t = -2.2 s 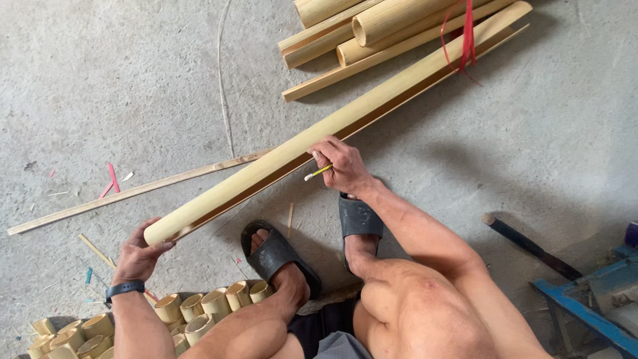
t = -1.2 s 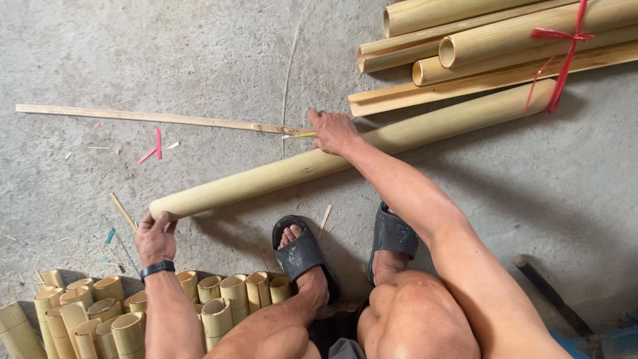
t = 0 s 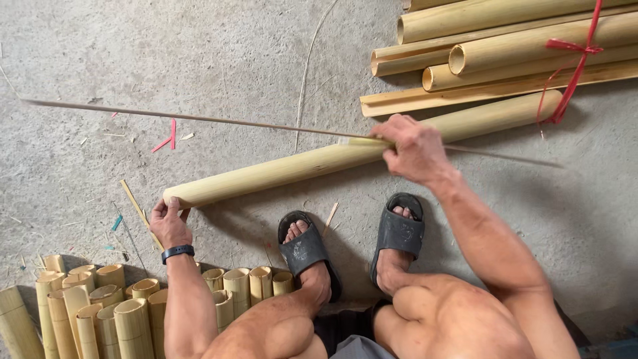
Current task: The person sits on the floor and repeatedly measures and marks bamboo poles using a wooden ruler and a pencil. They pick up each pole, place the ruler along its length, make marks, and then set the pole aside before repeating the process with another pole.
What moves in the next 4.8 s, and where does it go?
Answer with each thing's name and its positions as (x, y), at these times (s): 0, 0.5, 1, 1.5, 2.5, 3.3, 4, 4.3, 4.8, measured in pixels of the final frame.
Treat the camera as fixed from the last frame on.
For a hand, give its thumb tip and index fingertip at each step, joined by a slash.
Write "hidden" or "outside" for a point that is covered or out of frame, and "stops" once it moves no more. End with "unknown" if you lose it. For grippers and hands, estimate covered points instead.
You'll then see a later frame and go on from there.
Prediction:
pale slit bamboo pole: (364, 152) (355, 156) (355, 155) (358, 155) (223, 194) (209, 199) (209, 199) (215, 196) (220, 193)
thin wooden ruler stick: (299, 130) (368, 151) (355, 148) (349, 149) (205, 195) (220, 188) (223, 188) (276, 156) (276, 156)
yellow and black pencil: (364, 142) (373, 159) (375, 152) (383, 166) (381, 166) (413, 195) (414, 196) (420, 193) (414, 192)
left hand: (173, 198)/(168, 197) (168, 196)/(154, 195) (164, 197)/(151, 199) (165, 194)/(155, 197) (258, 198)/(263, 177) (223, 212)/(230, 184) (224, 216)/(229, 181) (330, 224)/(329, 192) (338, 210)/(347, 184)
right hand: (391, 141)/(379, 134) (393, 154)/(373, 147) (385, 153)/(376, 140) (400, 163)/(383, 129) (376, 167)/(371, 160) (379, 197)/(385, 197) stops

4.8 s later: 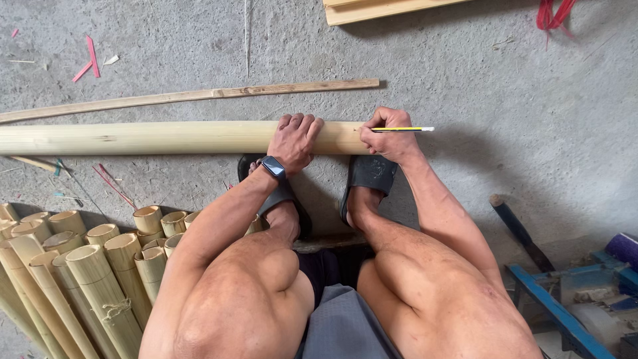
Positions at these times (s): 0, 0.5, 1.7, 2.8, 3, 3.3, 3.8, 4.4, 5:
pale slit bamboo pole: (164, 138) (166, 136) (170, 124) (173, 120) (173, 120) (173, 121) (173, 117) (175, 114) (177, 110)
yellow and black pencil: (399, 129) (398, 124) (422, 127) (401, 136) stops
left hand: (312, 150)/(321, 120) (308, 147)/(318, 120) (314, 137)/(319, 116) (311, 144)/(320, 112) (310, 144)/(320, 113) (309, 146)/(320, 113) (315, 149)/(321, 109) stops
right hand: (362, 130)/(369, 133) (362, 135)/(371, 135) (374, 127)/(382, 131) (361, 130)/(369, 134) (362, 129)/(369, 133) (363, 129)/(369, 134) (362, 130)/(369, 134) (363, 131)/(370, 134) (362, 139)/(368, 138)

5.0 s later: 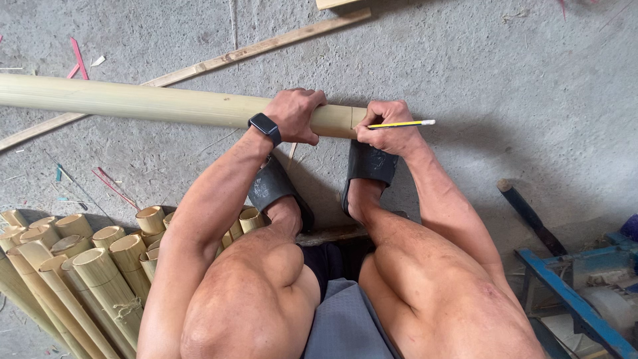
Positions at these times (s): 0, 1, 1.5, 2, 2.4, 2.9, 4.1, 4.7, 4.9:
pale slit bamboo pole: (164, 105) outside outside (19, 304) stops
thin wooden ruler stick: (174, 77) (174, 77) (174, 77) (174, 77) (174, 77) (174, 77) (310, 50) (286, 44) (303, 47)
yellow and black pencil: (399, 125) (398, 117) (386, 127) (386, 127) (401, 136) (442, 126) (416, 20) (396, 36) (405, 32)
yellowish split bamboo pole: (334, 3) (334, 3) (334, 3) (334, 3) outside (552, 11) (343, 57) (238, 64) (239, 70)
left hand: (315, 137)/(320, 106) (220, 113)/(217, 76) (56, 282)/outside (95, 162)/(58, 134) (346, 36)/outside (270, 81)/(275, 72) (132, 129)/(118, 117) (48, 117)/(33, 115) (49, 117)/(36, 115)
right hand: (361, 129)/(367, 129) (361, 92)/(368, 96) (349, 112)/(355, 113) (354, 110)/(352, 119) (386, 114)/(373, 124) (429, 109)/(410, 116) (429, 56)/(426, 8) (395, 49)/(392, 28) (404, 49)/(402, 30)

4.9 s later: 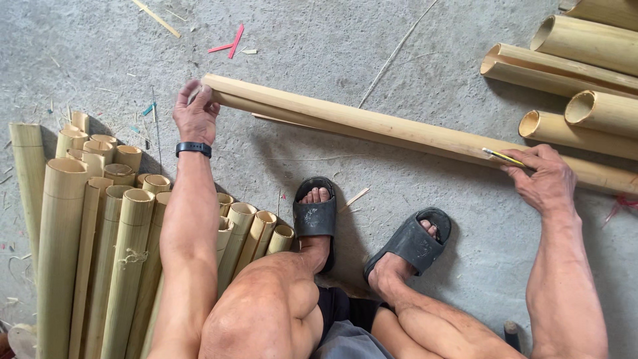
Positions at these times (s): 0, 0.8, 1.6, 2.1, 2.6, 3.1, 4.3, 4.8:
thin wooden ruler stick: (424, 132) (422, 125) (299, 133) (280, 147) (266, 147) (265, 144) (274, 128) (274, 128)
yellow and black pencil: (508, 159) (489, 129) (409, 167) (452, 221) (517, 228) (473, 221) stops
yellowish split bamboo pole: (424, 141) (418, 133) (321, 148) (296, 159) (282, 159) (281, 156) (302, 155) (302, 154)
left hand: (206, 88)/(196, 81) (178, 81)/(157, 66) (325, 156)/(344, 129) (293, 173)/(308, 150) (287, 176)/(300, 152) (283, 171)/(295, 149) (374, 218)/(390, 196) (375, 203)/(393, 193)
right hand: (501, 170)/(506, 155) (473, 149)/(494, 135) (401, 194)/(419, 163) (447, 232)/(455, 223) (491, 211)/(468, 208) (437, 216)/(442, 220) stops

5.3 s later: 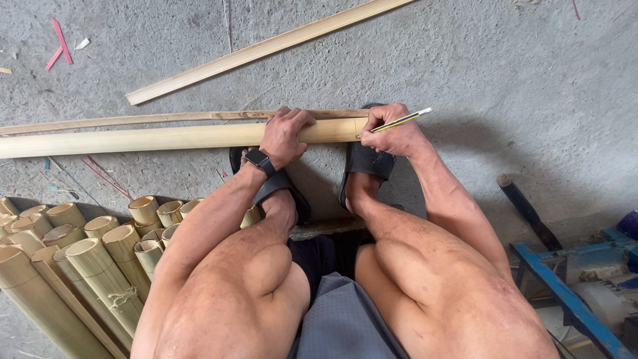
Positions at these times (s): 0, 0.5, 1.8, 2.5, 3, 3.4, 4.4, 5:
thin wooden ruler stick: (174, 118) (174, 118) (174, 118) (174, 118) (174, 118) (174, 118) (350, 93) (336, 91)
yellow and black pencil: (397, 122) (412, 120) (408, 119) (361, 41) (337, 21) (307, 123) (352, 84) (389, 88)
yellowish split bamboo pole: (174, 138) (175, 147) (169, 149) (2, 268) outside stops
narrow bamboo slat: (309, 32) (309, 32) (309, 32) (333, 23) (282, 40) (258, 119) (351, 124) (275, 137)
left hand: (301, 141)/(310, 123) (307, 157)/(311, 127) (305, 160)/(309, 125) (64, 235)/(17, 220) (41, 263)/outside (79, 123)/(89, 118) (158, 137)/(170, 127) (123, 138)/(87, 136)
right hand: (364, 136)/(371, 136) (368, 124)/(376, 127) (363, 126)/(371, 128) (365, 49)/(365, 31) (346, 33)/(350, 18) (326, 104)/(325, 103) (389, 94)/(380, 85) (383, 102)/(387, 81)

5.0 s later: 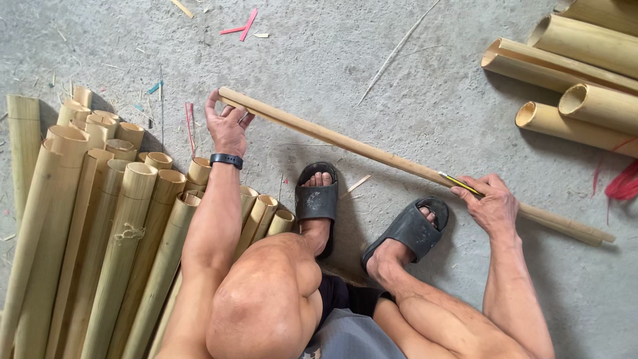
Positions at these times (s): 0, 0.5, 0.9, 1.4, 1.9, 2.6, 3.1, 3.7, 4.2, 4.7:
thin wooden ruler stick: (409, 166) (408, 167) (408, 169) (332, 129) (303, 127) (269, 132) (269, 136) (283, 137) stops
yellow and black pencil: (462, 184) (463, 185) (465, 183) (398, 162) (432, 197) (483, 217) (437, 223) (478, 228) (443, 216) (440, 212)
narrow bamboo slat: (409, 170) (407, 171) (408, 173) (324, 136) (287, 131) (252, 136) (248, 141) (251, 144) (274, 145) (275, 143)
left hand: (243, 108)/(216, 92) (239, 101)/(218, 92) (233, 96)/(209, 89) (369, 152)/(374, 154) (295, 130)/(296, 134) (248, 123)/(250, 127) (247, 130)/(248, 133) (260, 145)/(251, 155) (359, 192)/(367, 183) (364, 194)/(366, 184)
right hand: (452, 192)/(462, 179) (454, 193)/(460, 181) (455, 191)/(463, 184) (398, 171)/(404, 164) (425, 214)/(434, 205) (456, 202)/(440, 206) (408, 210)/(415, 211) (446, 203)/(444, 208) (412, 204)/(418, 207) (410, 200)/(415, 205)

